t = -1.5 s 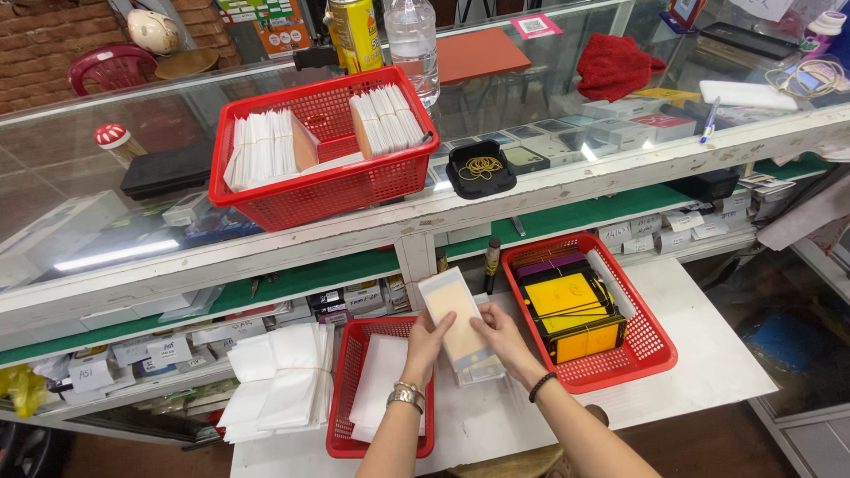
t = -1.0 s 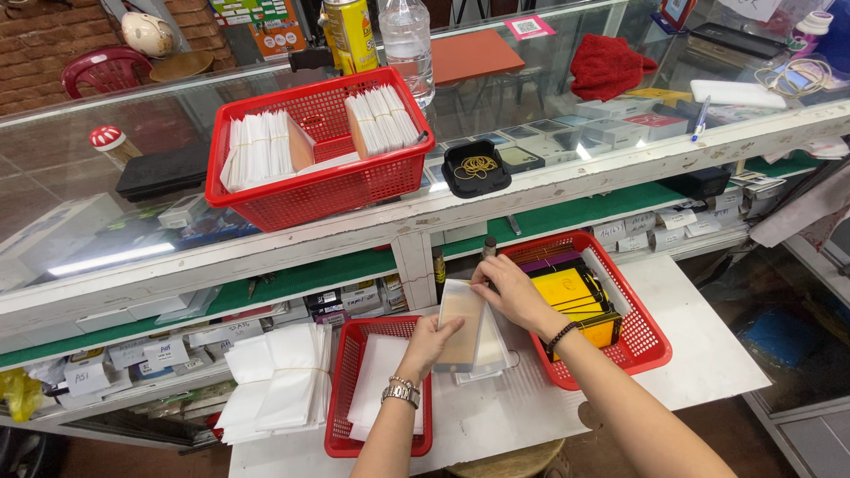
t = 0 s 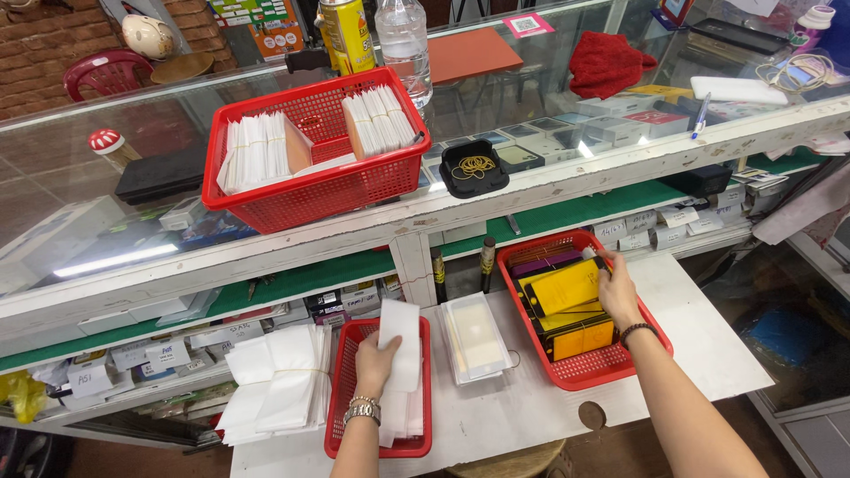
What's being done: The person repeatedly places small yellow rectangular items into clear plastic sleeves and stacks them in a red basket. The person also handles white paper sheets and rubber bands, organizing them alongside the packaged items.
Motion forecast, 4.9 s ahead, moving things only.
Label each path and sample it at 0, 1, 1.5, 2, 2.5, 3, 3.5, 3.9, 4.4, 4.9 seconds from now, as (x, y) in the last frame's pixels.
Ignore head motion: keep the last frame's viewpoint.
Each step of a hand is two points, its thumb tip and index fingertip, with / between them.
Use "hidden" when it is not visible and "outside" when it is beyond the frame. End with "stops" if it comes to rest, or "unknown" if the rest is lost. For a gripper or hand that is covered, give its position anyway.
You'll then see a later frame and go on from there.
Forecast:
translucent white sleeve: (400, 344) (379, 372) (379, 372) (379, 372) (379, 372) hidden hidden hidden hidden hidden
yellow phone glass panel: (474, 335) (445, 318) (447, 327) (443, 330) (461, 332) (563, 291) stops
translucent white sleeve: (474, 335) (445, 318) (448, 327) (444, 329) (461, 332) (392, 357) (381, 376) stops
yellow phone glass panel: hidden hidden hidden hidden hidden (468, 337) (468, 337) (475, 317) (457, 321) (461, 329)
translucent white sleeve: hidden hidden hidden hidden hidden (468, 337) (468, 337) (475, 317) (458, 321) (461, 329)
left hand: (401, 339)/(395, 332) (448, 309)/(449, 306) (455, 320)/(458, 324) (450, 322)/(455, 323) (467, 330)/(469, 333) (396, 353)/(377, 341) (423, 334)/(390, 307) (435, 320)/(405, 302) (463, 319)/(467, 322) (467, 327)/(469, 331)
right hand: (599, 268)/(603, 251) (461, 312)/(462, 305) (467, 290)/(473, 284) (468, 300)/(474, 294) (479, 304)/(479, 296) (582, 271)/(601, 255) (466, 336)/(488, 309) (483, 316)/(495, 303) (468, 280)/(470, 271) (481, 300)/(484, 291)

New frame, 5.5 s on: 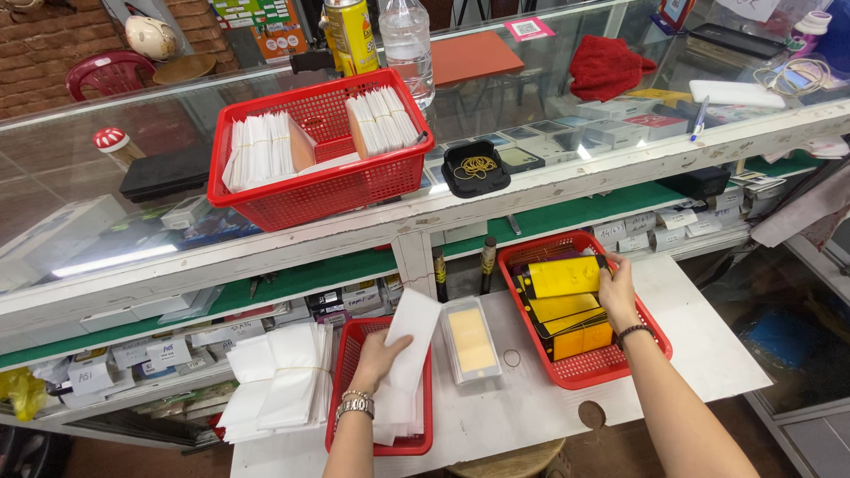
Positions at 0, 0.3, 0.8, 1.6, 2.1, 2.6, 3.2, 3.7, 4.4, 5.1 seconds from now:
yellow phone glass panel: (563, 278) (555, 298) (565, 295) (565, 295) (565, 295) hidden hidden hidden hidden hidden
translucent white sleeve: (408, 337) (394, 374) (381, 373) (381, 373) (381, 373) hidden hidden hidden hidden hidden
yellow phone glass panel: (470, 339) (470, 339) (475, 335) (459, 327) (466, 336) (565, 286) (565, 297) (565, 297) (565, 297) hidden
translucent white sleeve: (470, 339) (470, 339) (474, 335) (459, 327) (466, 336) (411, 344) (379, 371) stops
yellow phone glass panel: hidden hidden hidden hidden hidden (467, 339) (467, 339) (452, 320) (458, 327) (494, 314)
translucent white sleeve: hidden hidden hidden hidden hidden (467, 339) (467, 339) (452, 320) (459, 327) (491, 315)
left hand: (409, 339)/(407, 336) (395, 371)/(366, 343) (430, 323)/(409, 299) (465, 316)/(470, 318) (477, 330)/(478, 332) (416, 338)/(410, 329) (413, 330)/(375, 305) (457, 314)/(458, 310) (465, 327)/(467, 331) (475, 326)/(471, 340)
right hand: (602, 263)/(607, 251) (567, 294)/(586, 264) (472, 340)/(496, 323) (470, 291)/(474, 284) (477, 308)/(480, 298) (599, 258)/(608, 254) (463, 339)/(491, 313) (467, 308)/(467, 300) (477, 298)/(479, 293) (524, 285)/(526, 291)

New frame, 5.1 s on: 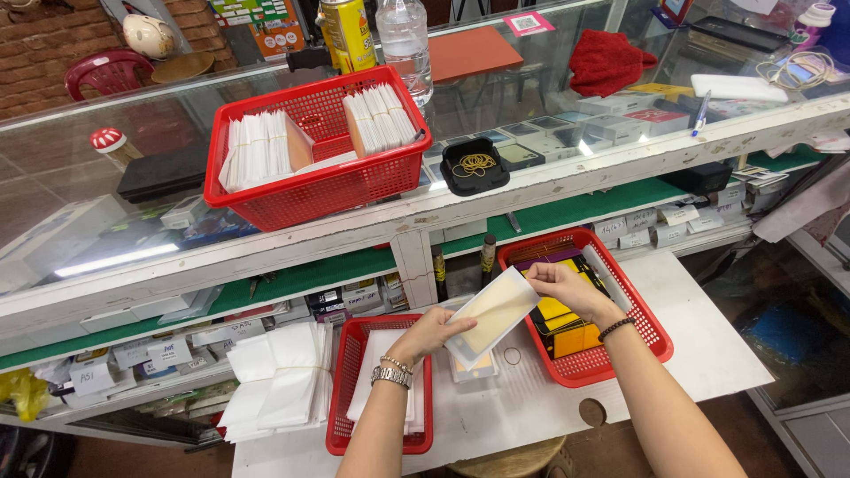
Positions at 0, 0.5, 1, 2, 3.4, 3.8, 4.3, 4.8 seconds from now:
yellow phone glass panel: (494, 312) (564, 287) (563, 289) (563, 289) hidden hidden hidden hidden
translucent white sleeve: (491, 313) (395, 344) (383, 374) (383, 374) hidden hidden hidden hidden
yellow phone glass panel: hidden (468, 339) (468, 339) (461, 326) (567, 290) stops
translucent white sleeve: hidden (468, 339) (468, 339) (461, 326) (381, 371) stops
yellow phone glass panel: hidden hidden hidden hidden (468, 339) (482, 326) (463, 322) (465, 328)
translucent white sleeve: hidden hidden hidden hidden (468, 339) (482, 326) (463, 322) (466, 328)
left hand: (475, 325)/(471, 339) (392, 351)/(384, 345) (415, 345)/(387, 314) (468, 317)/(473, 318) (412, 336)/(368, 307) (426, 327)/(398, 304) (472, 317)/(477, 317) (474, 326)/(475, 326)
right hand: (525, 283)/(526, 289) (584, 269)/(604, 258) (469, 334)/(492, 315) (473, 288)/(476, 282) (475, 326)/(487, 307) (486, 325)/(500, 312) (474, 282)/(472, 268) (482, 294)/(482, 287)

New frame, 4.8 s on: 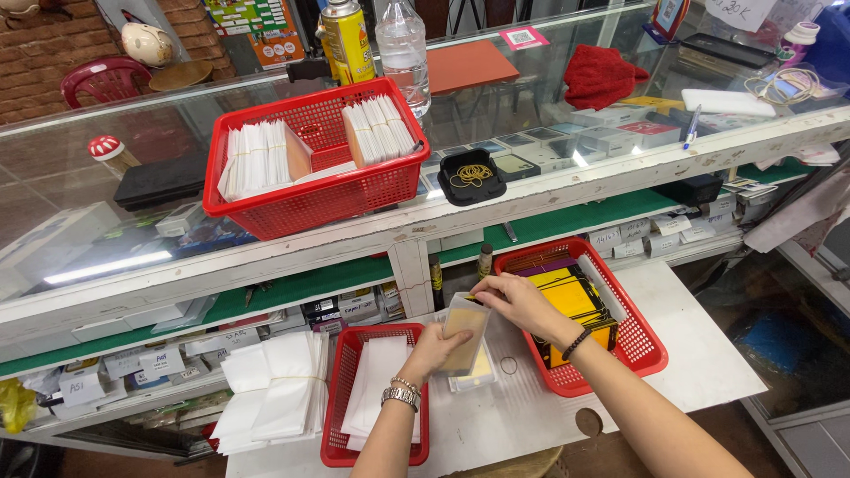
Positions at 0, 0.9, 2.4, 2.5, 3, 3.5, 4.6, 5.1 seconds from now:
yellow phone glass panel: (462, 337) (555, 307) (567, 303) (567, 303) (567, 303) (567, 303) hidden hidden
translucent white sleeve: (462, 337) (385, 379) (376, 381) (376, 381) (376, 381) (376, 381) hidden hidden
yellow glass panel with logo: hidden (467, 349) (447, 322) (456, 323) (461, 334) (539, 261) (568, 304) (568, 304)
translucent white sleeve: hidden (467, 349) (447, 322) (456, 323) (461, 334) (452, 340) (377, 383) (377, 383)
left hand: (471, 336)/(471, 335) (396, 381)/(354, 348) (453, 315)/(456, 313) (463, 317)/(467, 315) (473, 328)/(475, 331) (459, 336)/(457, 335) (429, 328)/(405, 310) (471, 326)/(476, 330)
right hand: (479, 303)/(479, 295) (559, 299)/(580, 269) (464, 336)/(463, 329) (481, 296)/(483, 285) (479, 294)/(478, 290) (573, 245)/(572, 243) (479, 332)/(486, 327) (486, 281)/(484, 277)

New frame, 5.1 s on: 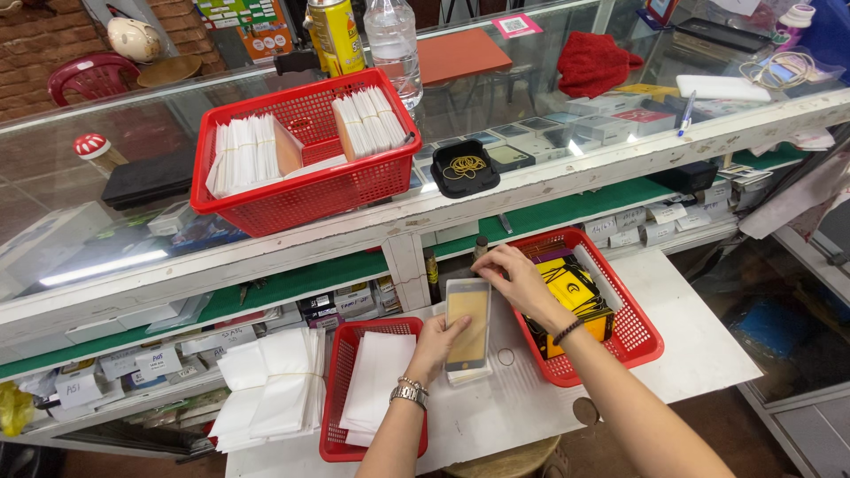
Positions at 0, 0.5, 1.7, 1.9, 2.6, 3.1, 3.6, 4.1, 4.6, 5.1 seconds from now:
yellow phone glass panel: (466, 325) (478, 331) (550, 293) (548, 297) hidden hidden hidden hidden hidden hidden
translucent white sleeve: (466, 325) (478, 331) (378, 376) stops
stack of yellow glass panels: hidden hidden (552, 298) (550, 298) (559, 279) (547, 264) (543, 273) (526, 280) (499, 286) (446, 306)
left hand: (468, 318)/(473, 323) (480, 330)/(484, 331) (560, 344)/(524, 269) (547, 340)/(520, 269) (559, 323)/(528, 265) (573, 291)/(525, 247) (577, 281)/(529, 252) (516, 250)/(506, 273) (485, 269)/(484, 268) (449, 298)/(454, 303)
right hand: (482, 274)/(480, 269) (491, 288)/(490, 288) (563, 284)/(581, 267) (560, 286)/(577, 270) (561, 263)/(564, 252) (542, 269)/(539, 242) (530, 313)/(546, 292) (531, 304)/(547, 261) (491, 318)/(503, 291) (488, 304)/(479, 312)

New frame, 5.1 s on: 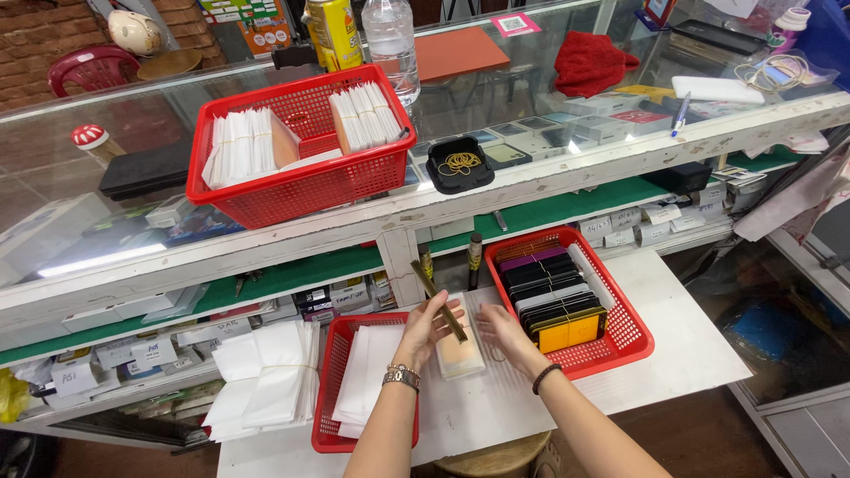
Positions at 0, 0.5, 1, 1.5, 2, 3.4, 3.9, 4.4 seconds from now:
stack of yellow glass panels: (440, 301) (431, 326) (428, 323) (440, 344) (460, 328) (569, 338) stops
rubber band: (498, 353) (476, 334) (456, 316) hidden hidden hidden hidden hidden
banded bundle of sleeved panels: (458, 345) (458, 345) (458, 345) (458, 345) (458, 345) (458, 345) (456, 336) (460, 321)
left hand: (444, 294)/(449, 299) (435, 317)/(447, 320) (423, 318)/(449, 311) (450, 343)/(457, 339) (465, 334)/(468, 310) (509, 320)/(500, 296) (454, 336)/(441, 336) (465, 341)/(460, 326)
right hand: (482, 300)/(473, 308) (489, 333)/(491, 326) (464, 313)/(461, 304) (449, 282)/(442, 297) (481, 307)/(477, 292) (554, 281)/(571, 265) (466, 333)/(470, 322) (461, 328)/(467, 325)

